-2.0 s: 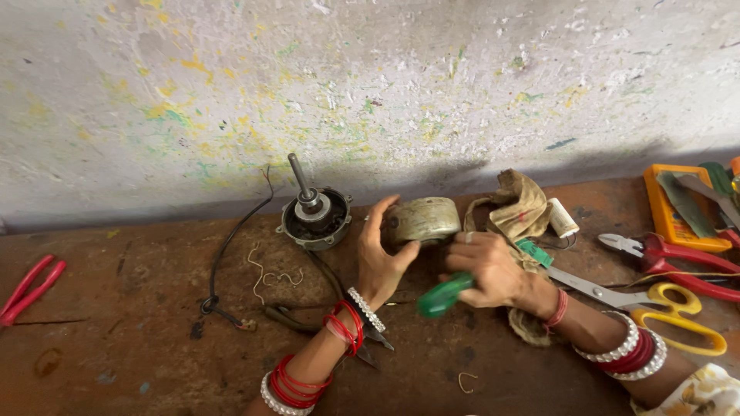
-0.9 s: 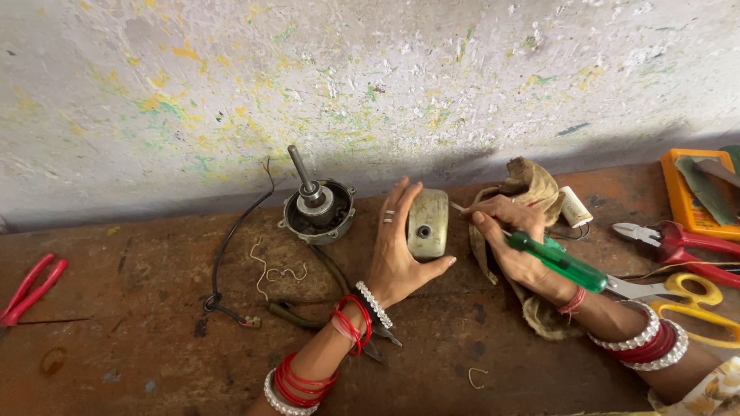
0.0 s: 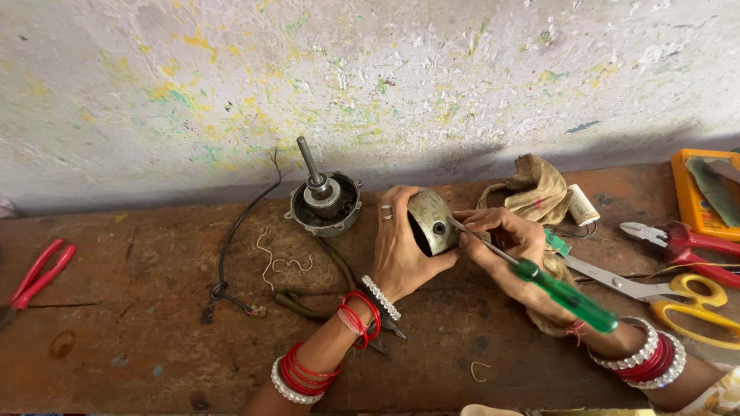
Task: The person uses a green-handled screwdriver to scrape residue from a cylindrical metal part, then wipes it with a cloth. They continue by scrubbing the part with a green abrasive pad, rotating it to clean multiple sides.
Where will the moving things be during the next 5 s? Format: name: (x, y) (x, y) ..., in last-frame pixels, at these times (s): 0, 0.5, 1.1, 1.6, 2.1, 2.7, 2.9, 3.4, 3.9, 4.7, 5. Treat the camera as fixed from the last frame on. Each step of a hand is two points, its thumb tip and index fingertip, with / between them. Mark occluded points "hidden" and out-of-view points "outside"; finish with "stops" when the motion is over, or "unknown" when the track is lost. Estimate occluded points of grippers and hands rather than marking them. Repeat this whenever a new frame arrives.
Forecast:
cylindrical metal motor cover: (431, 222) (440, 230) (440, 230) (440, 230) (439, 228) (439, 227) (439, 227) (439, 229) (440, 230) (446, 234) (447, 236)
green-handled screwdriver: (532, 274) (534, 262) (538, 272) (537, 274) (540, 277) (537, 272) (544, 272) (538, 272) (541, 268) (553, 260) (549, 259)
left hand: (456, 251)/(415, 187) (460, 256)/(427, 194) (459, 258)/(426, 195) (458, 260)/(430, 195) (462, 258)/(426, 194) (459, 255)/(428, 193) (461, 255)/(427, 193) (460, 258)/(429, 194) (459, 262)/(432, 197) (465, 268)/(442, 204) (469, 271)/(446, 205)
right hand: (468, 234)/(473, 230) (468, 228)/(469, 229) (469, 237)/(477, 241) (464, 237)/(473, 241) (465, 242)/(475, 247) (466, 239)/(470, 242) (466, 239)/(474, 246) (466, 239)/(469, 240) (469, 233)/(473, 234) (476, 226)/(482, 231) (478, 223)/(479, 225)

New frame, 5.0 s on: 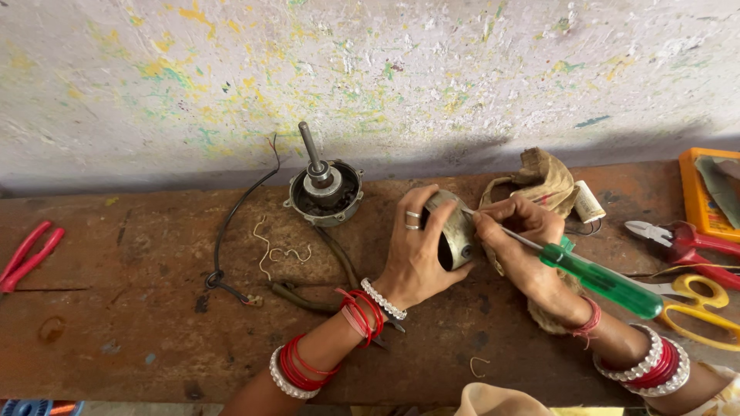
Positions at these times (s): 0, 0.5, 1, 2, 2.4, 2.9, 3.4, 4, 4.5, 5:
cylindrical metal motor cover: (452, 230) (452, 228) (452, 229) (436, 216) (426, 215) (430, 207) (432, 213) (444, 229) stops
green-handled screwdriver: (556, 257) (559, 253) (565, 257) (564, 263) (557, 267) (546, 274) (554, 262) (557, 252) (551, 265) (560, 258)
left hand: (472, 266)/(453, 199) (470, 262)/(451, 198) (471, 265)/(453, 199) (461, 242)/(419, 185) (443, 223)/(404, 174) (414, 205)/(417, 182) (441, 233)/(423, 194) (463, 251)/(452, 203) (462, 251)/(444, 208) (471, 258)/(457, 223)
right hand: (484, 218)/(485, 220) (483, 220)/(490, 227) (486, 223)/(494, 230) (482, 220)/(484, 218) (478, 223)/(476, 217) (469, 226)/(470, 212) (472, 225)/(472, 216) (479, 219)/(479, 214) (468, 231)/(470, 231) (470, 226)/(472, 224)

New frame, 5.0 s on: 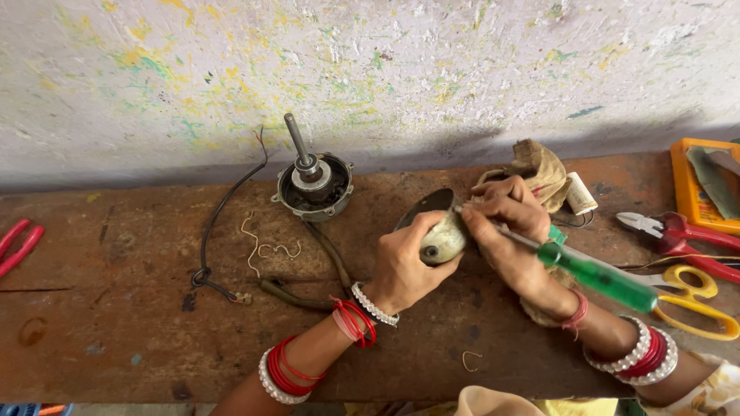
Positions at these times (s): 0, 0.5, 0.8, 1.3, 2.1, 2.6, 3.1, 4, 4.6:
cylindrical metal motor cover: (437, 228) (427, 213) stops
green-handled screwdriver: (553, 254) (548, 221) (568, 207) (473, 188) (495, 274) stops
dirty beige cloth: (539, 183) (539, 183) (539, 183) (539, 183) (539, 183) (539, 183) (557, 259) (626, 255) (626, 255)
green abrasive pad: (557, 235) (557, 235) (557, 235) (557, 235) (557, 235) (557, 235) (557, 235) (527, 228) (513, 224)
left hand: (463, 252)/(448, 216) (442, 233)/(422, 195) (442, 235)/(422, 196) (437, 234)/(419, 194) (398, 199)/(402, 222) (403, 196)/(404, 188) (448, 230)/(423, 186) (447, 236)/(426, 189) (439, 235)/(413, 187)
right hand: (462, 219)/(464, 218) (470, 195)/(472, 200) (483, 198)/(471, 194) (466, 197)/(468, 212) (461, 214)/(469, 182) (446, 245)/(453, 183) (515, 208)/(535, 187) (508, 216)/(517, 195) (507, 219)/(514, 197)

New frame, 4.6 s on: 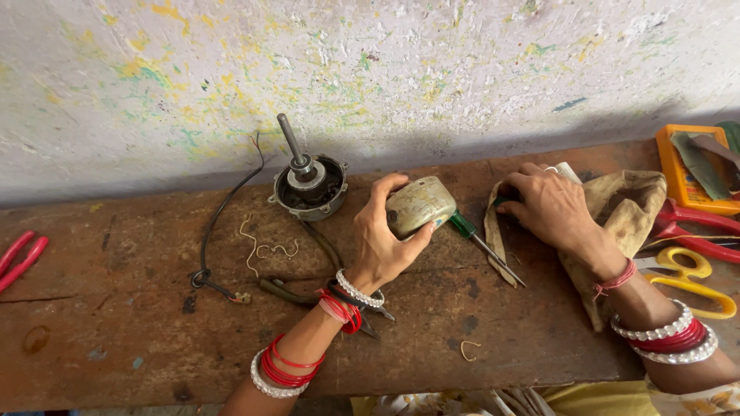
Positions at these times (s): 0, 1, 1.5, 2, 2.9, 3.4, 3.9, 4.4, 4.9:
cylindrical metal motor cover: (419, 207) (415, 212) (420, 211) (403, 201) (414, 209) stops
green abrasive pad: (499, 203) (530, 145) (502, 170) (447, 186) (453, 208) (452, 234) (449, 221) (445, 204) (438, 176)
left hand: (431, 224)/(404, 177) (402, 193)/(396, 175) (424, 216)/(399, 169) (424, 234)/(399, 168) (438, 245)/(403, 174) (433, 241)/(400, 173) (433, 240)/(406, 170) (435, 242)/(407, 171) (432, 247)/(410, 170)
right hand: (500, 210)/(506, 188) (534, 152)/(531, 139) (524, 137)/(524, 126) (455, 165)/(443, 153) (455, 190)/(452, 175) (436, 195)/(450, 193) (435, 187)/(450, 187) (426, 176)/(439, 171) (423, 154)/(435, 157)

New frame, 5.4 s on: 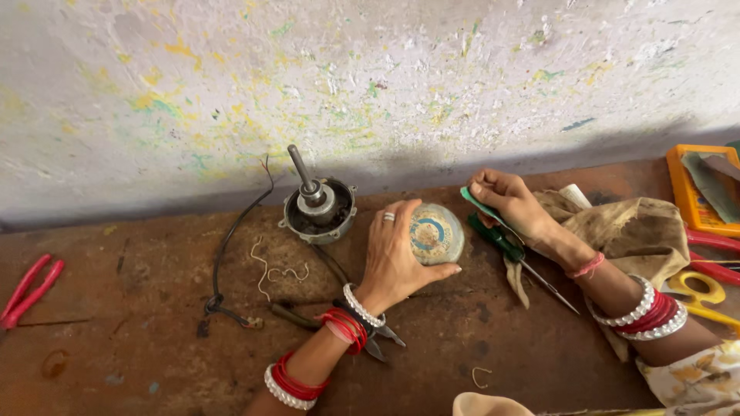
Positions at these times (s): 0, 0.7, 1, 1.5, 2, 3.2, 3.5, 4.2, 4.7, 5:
green abrasive pad: (480, 205) (482, 218) (476, 229) (473, 247) (477, 258) (474, 263) (467, 252) (471, 248) (473, 231) (477, 233)
left hand: (452, 269)/(416, 202) (452, 281)/(435, 202) (462, 276)/(428, 205) (451, 265)/(422, 195) stops
right hand: (474, 187)/(471, 196) (469, 191)/(463, 193) (462, 208)/(457, 204) (452, 207)/(462, 207) (452, 211)/(462, 209) (449, 216)/(458, 212) (446, 204)/(456, 203) (447, 202)/(458, 200) (450, 192)/(457, 192) (479, 191)/(479, 200)

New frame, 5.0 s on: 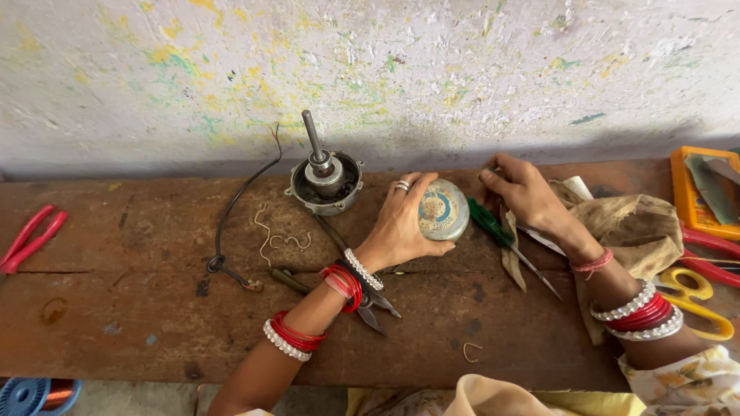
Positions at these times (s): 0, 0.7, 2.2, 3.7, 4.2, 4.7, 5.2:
green abrasive pad: (479, 216) (488, 221) (471, 235) (463, 221) (463, 215) (464, 219) (471, 223)
right hand: (484, 174)/(483, 183) (477, 208)/(474, 213) (453, 192)/(467, 194) (446, 184)/(458, 185) (439, 176)/(454, 176) (444, 181)/(459, 183) (449, 183)/(461, 186)

